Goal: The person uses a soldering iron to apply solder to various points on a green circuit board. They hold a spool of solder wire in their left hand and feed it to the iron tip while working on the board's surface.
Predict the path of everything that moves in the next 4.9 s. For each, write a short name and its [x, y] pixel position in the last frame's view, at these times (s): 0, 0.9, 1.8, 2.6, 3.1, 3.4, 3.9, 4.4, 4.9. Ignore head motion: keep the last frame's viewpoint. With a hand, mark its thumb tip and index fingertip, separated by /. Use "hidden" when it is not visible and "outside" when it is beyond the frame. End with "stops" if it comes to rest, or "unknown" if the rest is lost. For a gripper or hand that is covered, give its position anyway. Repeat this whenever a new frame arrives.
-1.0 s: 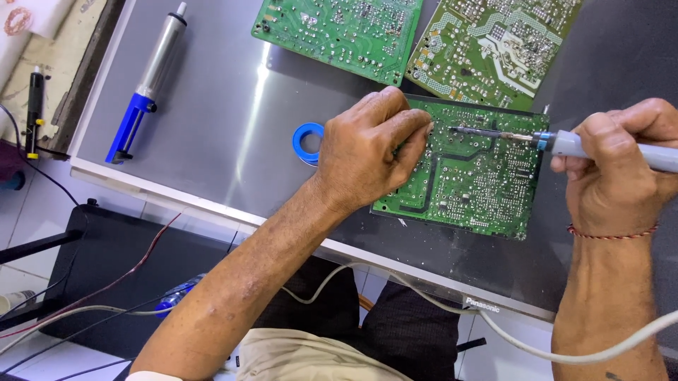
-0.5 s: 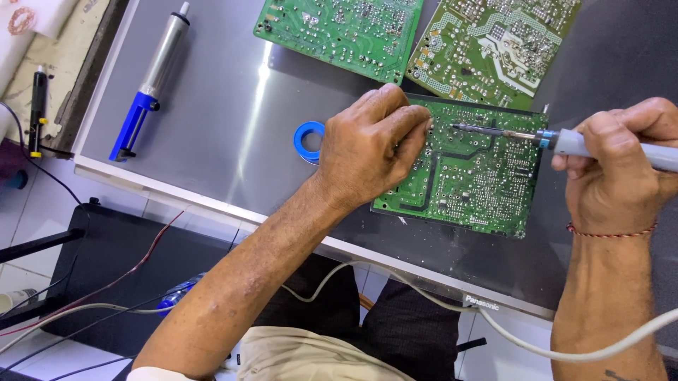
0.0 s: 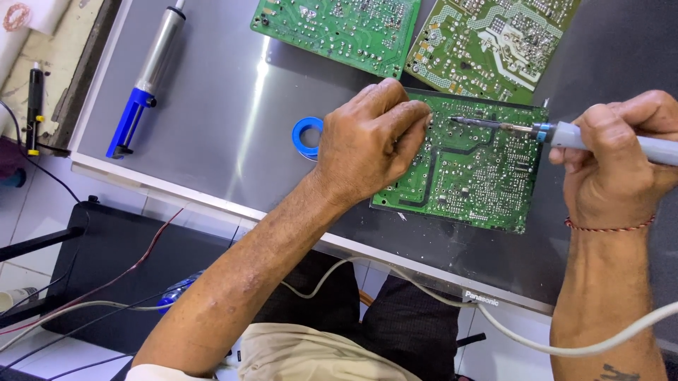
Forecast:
right hand: [593, 114]/[611, 138] [587, 109]/[598, 132] [585, 113]/[606, 135] [580, 119]/[597, 139] [585, 118]/[606, 137] stops

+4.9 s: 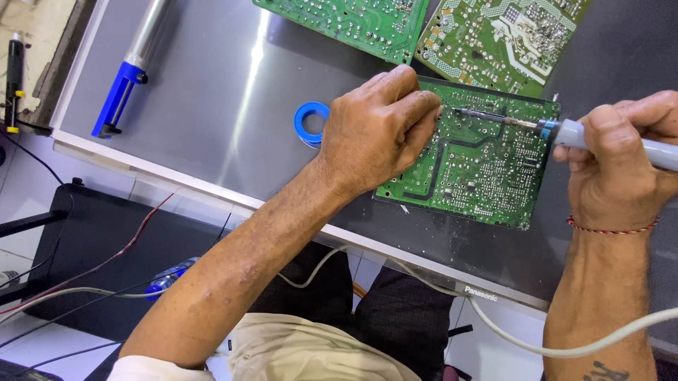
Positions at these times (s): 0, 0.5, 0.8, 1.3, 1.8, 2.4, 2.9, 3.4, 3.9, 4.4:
right hand: [602, 112]/[618, 132] [607, 106]/[617, 124] [611, 106]/[619, 127] [602, 109]/[620, 135] [604, 108]/[623, 130] [605, 107]/[622, 134] [594, 105]/[609, 134] [595, 104]/[611, 137] [596, 104]/[610, 135] [594, 104]/[598, 132]

